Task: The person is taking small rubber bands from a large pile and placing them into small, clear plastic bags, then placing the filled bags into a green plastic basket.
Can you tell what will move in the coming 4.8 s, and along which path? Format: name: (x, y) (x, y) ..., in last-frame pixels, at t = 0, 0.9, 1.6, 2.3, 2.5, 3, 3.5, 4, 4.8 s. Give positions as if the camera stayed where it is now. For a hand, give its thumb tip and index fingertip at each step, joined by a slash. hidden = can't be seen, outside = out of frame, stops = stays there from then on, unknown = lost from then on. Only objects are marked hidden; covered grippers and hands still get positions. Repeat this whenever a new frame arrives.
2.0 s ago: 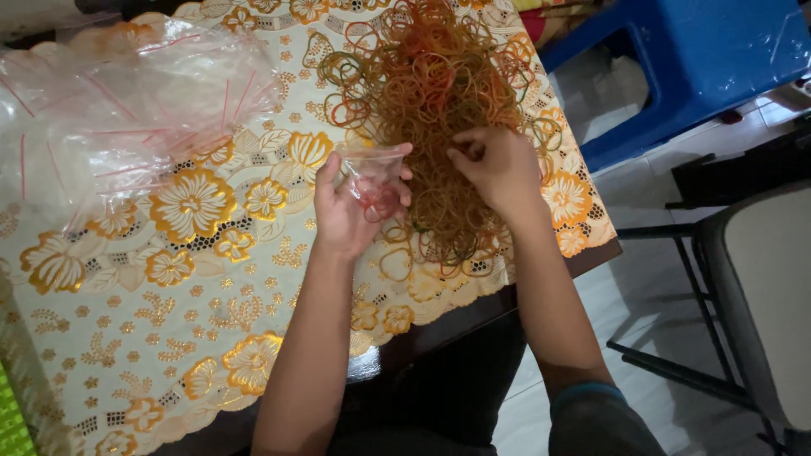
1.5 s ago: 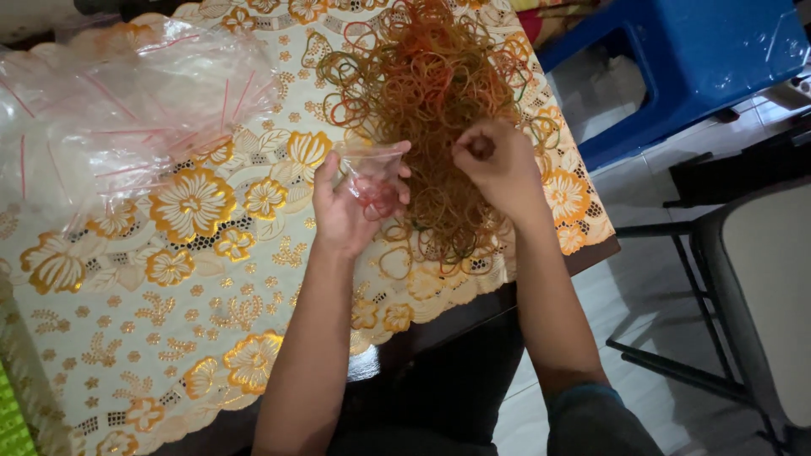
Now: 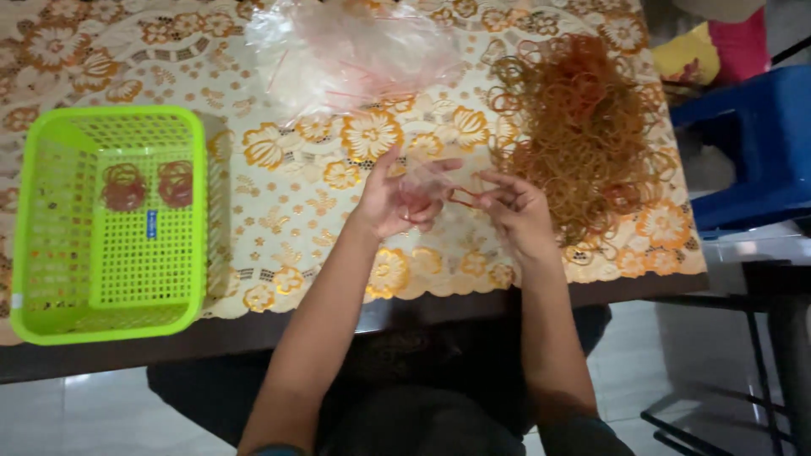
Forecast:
red rubber band: (464, 198) (454, 189) (446, 134) hidden hidden hidden hidden hidden hidden
left hand: (394, 146)/(461, 160) (392, 141)/(455, 160) (404, 134)/(452, 167) (432, 174)/(435, 195) (430, 168)/(444, 192) (434, 173)/(443, 199) (424, 157)/(439, 185) (429, 160)/(436, 193) (423, 155)/(437, 193)
right hand: (478, 200)/(482, 175) (454, 208)/(453, 206) (437, 142)/(434, 135) (433, 205)/(416, 199) (431, 176)/(426, 173) (434, 192)/(443, 203) (443, 191)/(428, 173) (436, 192)/(425, 183) (433, 184)/(423, 180)

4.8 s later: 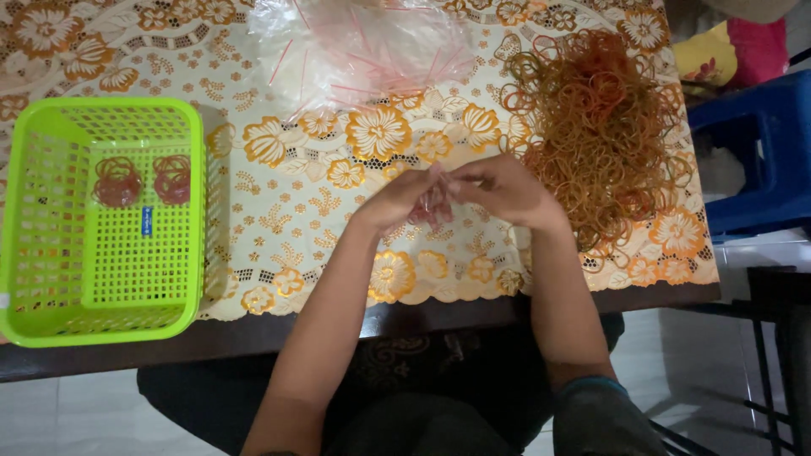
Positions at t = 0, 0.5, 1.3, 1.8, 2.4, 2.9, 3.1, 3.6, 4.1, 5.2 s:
small clear zip bag with red rubber bands: (433, 200) (433, 211) (446, 174) (449, 216) (584, 225) (583, 212) stops
left hand: (437, 159)/(450, 198) (439, 161)/(465, 188) (432, 165)/(465, 175) (442, 168)/(472, 220) (586, 186)/(618, 211) (575, 174)/(612, 206) stops
right hand: (447, 190)/(436, 185) (447, 193)/(432, 202) (474, 153)/(477, 149) (459, 196)/(454, 190) (598, 214)/(595, 201) (678, 206)/(670, 195) (659, 205)/(655, 191) (659, 204)/(663, 195) (673, 185)/(681, 166) (670, 179)/(672, 168)

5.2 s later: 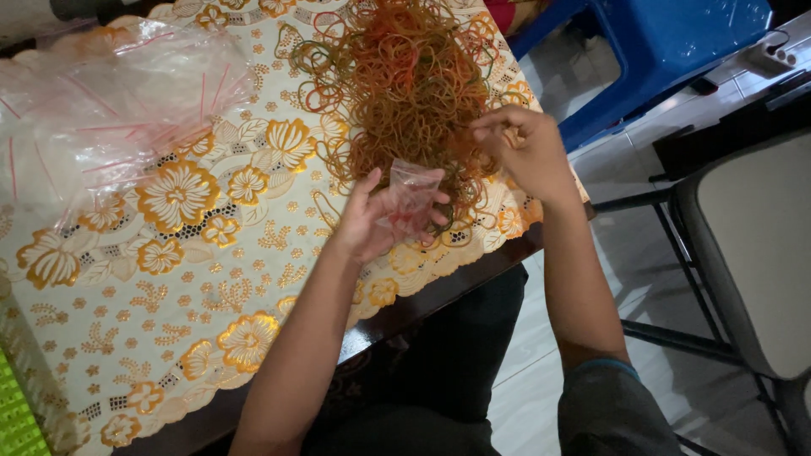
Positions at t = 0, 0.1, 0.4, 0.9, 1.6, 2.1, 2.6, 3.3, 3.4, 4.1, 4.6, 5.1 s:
small clear zip bag with red rubber bands: (411, 198) (411, 198) (411, 197) (408, 196) (376, 192) (285, 247) (213, 251) (223, 257) (222, 263) (223, 266) (273, 244) (393, 179)
red rubber band: hidden hidden hidden (495, 148) (437, 166) (344, 202) (279, 257) (224, 212) (209, 225) hidden hidden hidden
left hand: (373, 169)/(441, 177) (371, 168)/(442, 175) (370, 167)/(440, 176) (365, 169)/(437, 175) (317, 167)/(398, 169) (207, 222)/(315, 201) (132, 236)/(242, 198) (210, 233)/(258, 236) (218, 235)/(258, 238) (221, 240)/(256, 236) (239, 208)/(297, 218) (363, 144)/(422, 154)
right hand: (473, 136)/(470, 123) (486, 132)/(484, 123) (496, 156)/(489, 146) (498, 159)/(496, 142) (420, 176)/(414, 162) (337, 198)/(331, 180) (280, 259)/(271, 251) (225, 235)/(228, 232) (208, 251)/(224, 259) (230, 256)/(225, 241) (309, 223)/(289, 202) (495, 153)/(499, 118)

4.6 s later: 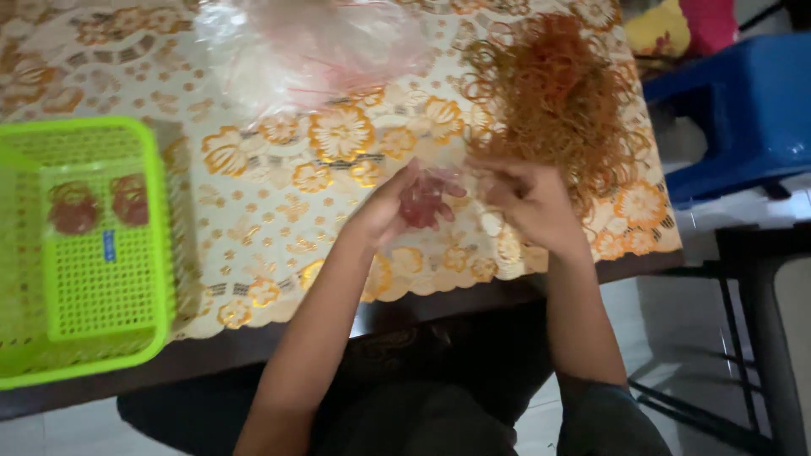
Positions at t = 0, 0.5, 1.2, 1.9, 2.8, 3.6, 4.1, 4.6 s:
small clear zip bag with red rubber bands: (427, 198) (539, 174) (551, 175) (550, 169) (549, 171) (530, 160) (452, 188) (377, 186)
red rubber band: hidden hidden hidden hidden hidden (624, 161) (507, 171) (421, 194)
left hand: (416, 158)/(453, 182) (530, 136)/(567, 162) (539, 137)/(580, 163) (540, 131)/(580, 158) (541, 133)/(579, 159) (505, 122)/(568, 136) (425, 147)/(488, 159) (338, 152)/(411, 143)
right hand: (483, 185)/(470, 163) (624, 181)/(638, 152) (612, 158)/(617, 152) (626, 167)/(636, 157) (595, 175)/(601, 179) (615, 168)/(625, 151) (513, 165)/(520, 152) (447, 203)/(430, 172)

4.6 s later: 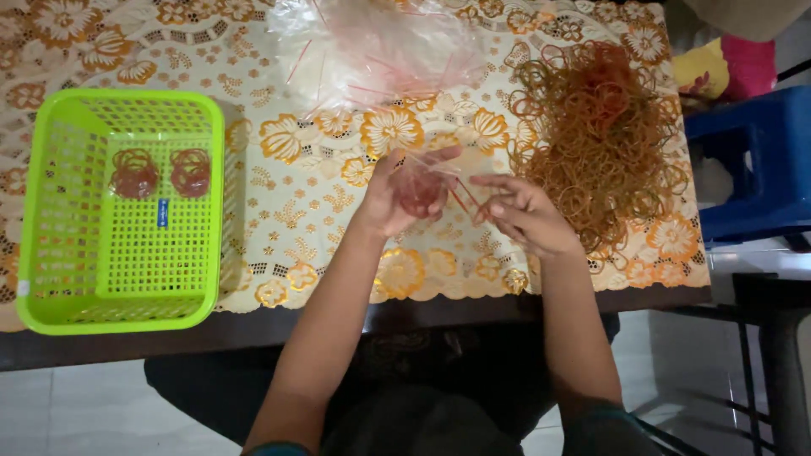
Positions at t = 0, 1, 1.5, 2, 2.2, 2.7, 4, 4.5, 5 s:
small clear zip bag with red rubber bands: (422, 185) (433, 193) (433, 201) (436, 209) (437, 206) (439, 203) (549, 222) (556, 213) (561, 213)
red rubber band: (464, 198) (485, 158) hidden hidden hidden hidden hidden hidden hidden
left hand: (391, 148)/(459, 148) (438, 164)/(469, 187) (445, 170)/(451, 202) (451, 173)/(461, 207) (449, 172)/(459, 202) (443, 163)/(465, 195) (561, 185)/(578, 224) (542, 178)/(576, 205) (548, 180)/(582, 206)
right hand: (489, 210)/(474, 178) (479, 166)/(478, 164) (447, 175)/(431, 199) (459, 193)/(459, 210) (460, 189)/(452, 200) (461, 182)/(458, 175) (570, 200)/(570, 192) (626, 245)/(629, 234) (619, 230)/(613, 218)

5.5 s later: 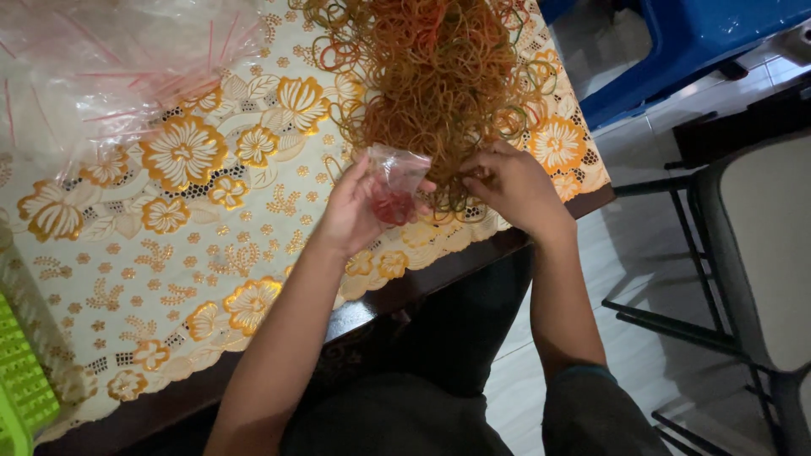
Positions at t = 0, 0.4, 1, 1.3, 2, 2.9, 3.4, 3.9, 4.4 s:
small clear zip bag with red rubber bands: (397, 186) (396, 185) (394, 185) (396, 187) (382, 182) (377, 181) (384, 201) (385, 197) (384, 194)
red rubber band: hidden hidden hidden hidden (427, 219) (430, 207) (436, 187) (430, 181) (425, 181)
left hand: (363, 154)/(423, 165) (360, 151)/(423, 165) (359, 150)/(421, 163) (359, 152)/(423, 163) (327, 150)/(404, 157) (325, 153)/(402, 155) (328, 167)/(419, 175) (349, 156)/(410, 186) (333, 162)/(390, 190)
right hand: (463, 186)/(461, 171) (475, 162)/(475, 150) (487, 163)/(483, 154) (469, 177)/(465, 169) (439, 215)/(440, 206) (424, 225)/(431, 212) (439, 198)/(438, 193) (430, 192)/(434, 187) (423, 195)/(428, 162)

